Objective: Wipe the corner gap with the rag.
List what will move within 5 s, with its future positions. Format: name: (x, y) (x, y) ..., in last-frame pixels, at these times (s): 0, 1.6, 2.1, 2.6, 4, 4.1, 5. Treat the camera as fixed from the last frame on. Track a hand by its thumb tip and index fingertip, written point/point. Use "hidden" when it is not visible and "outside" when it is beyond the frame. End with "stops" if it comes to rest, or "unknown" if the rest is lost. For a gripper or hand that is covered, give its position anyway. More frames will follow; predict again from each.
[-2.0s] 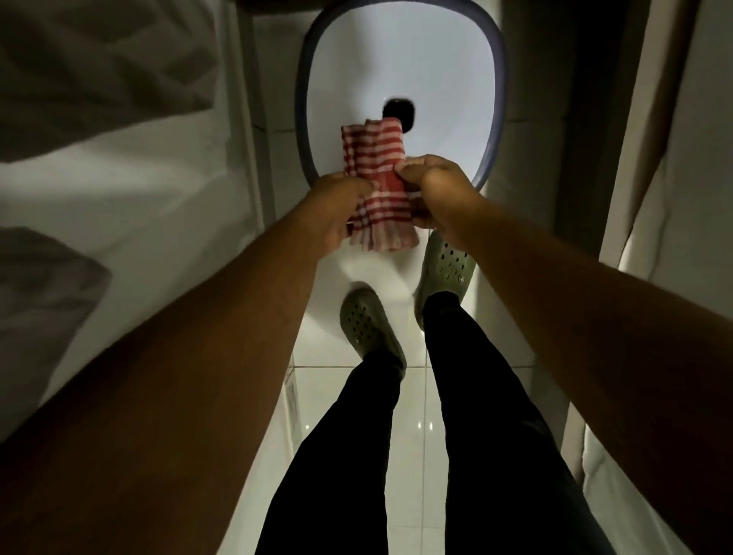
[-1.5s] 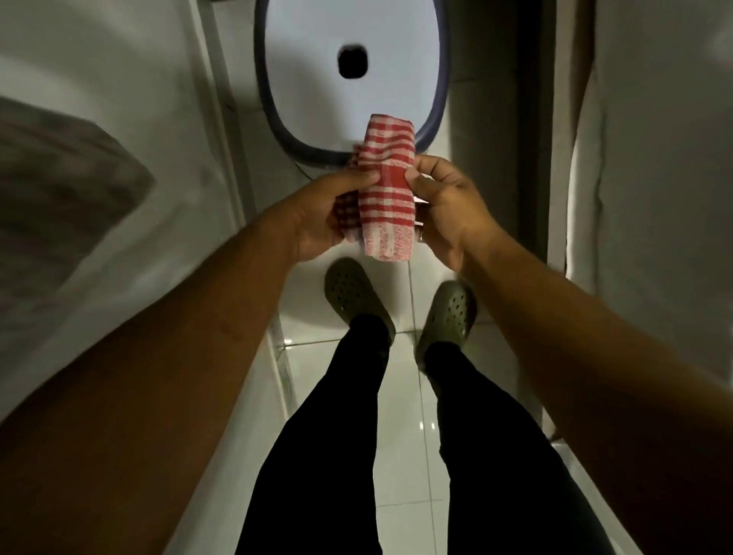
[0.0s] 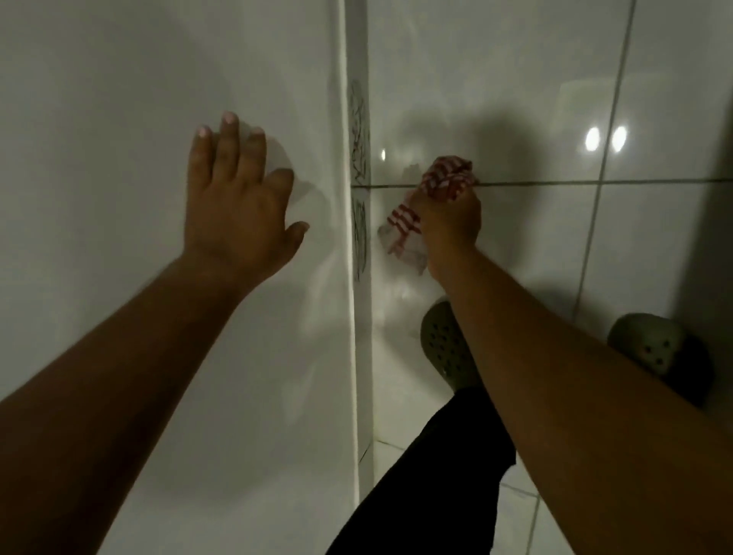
red and white checkered rag: (428, 201) (366, 189) (369, 175) (364, 126) (366, 95) (367, 69) (368, 134)
left hand: (299, 227)/(269, 178) (326, 223)/(312, 165) (328, 212)/(315, 143) (314, 191)/(300, 114) (328, 177)/(310, 103) (327, 181)/(310, 107) (326, 186)/(306, 112)
right hand: (410, 192)/(430, 187) (333, 203)/(342, 197) (347, 194)/(354, 178) (338, 141)/(340, 145) (334, 122)/(353, 103) (345, 86)/(352, 81) (337, 153)/(352, 139)

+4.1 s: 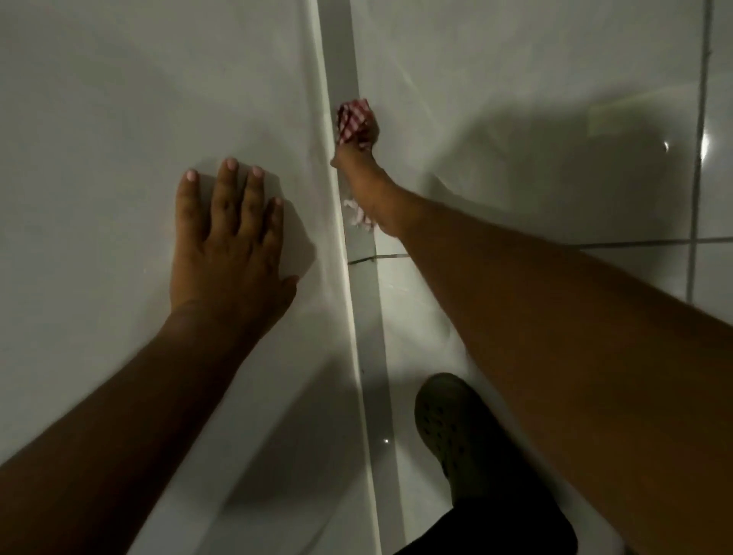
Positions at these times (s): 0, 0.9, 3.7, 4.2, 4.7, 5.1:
red and white checkered rag: (357, 130) (365, 201) (335, 121) (357, 193) (374, 248) (364, 178)
left hand: (305, 274)/(279, 189) (302, 281)/(272, 195) (294, 273)/(274, 180) (300, 263)/(271, 176) (319, 252)/(291, 169) (295, 202)/(301, 150)
right hand: (330, 153)/(345, 144) (328, 229)/(350, 207) (316, 106)/(321, 120) unknown

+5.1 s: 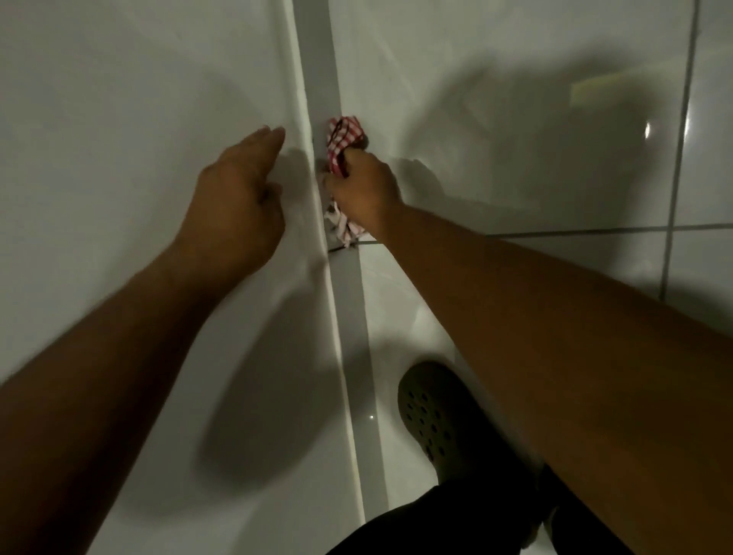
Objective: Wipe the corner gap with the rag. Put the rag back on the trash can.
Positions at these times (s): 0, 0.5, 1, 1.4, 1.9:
red and white checkered rag: (342, 160) (356, 266) (342, 75) outside hidden
left hand: (267, 189)/(272, 131) (242, 176)/(240, 132) (305, 53)/(374, 74) outside unknown
right hand: (327, 178)/(334, 171) (335, 276)/(344, 286) (384, 2)/(329, 71) unknown

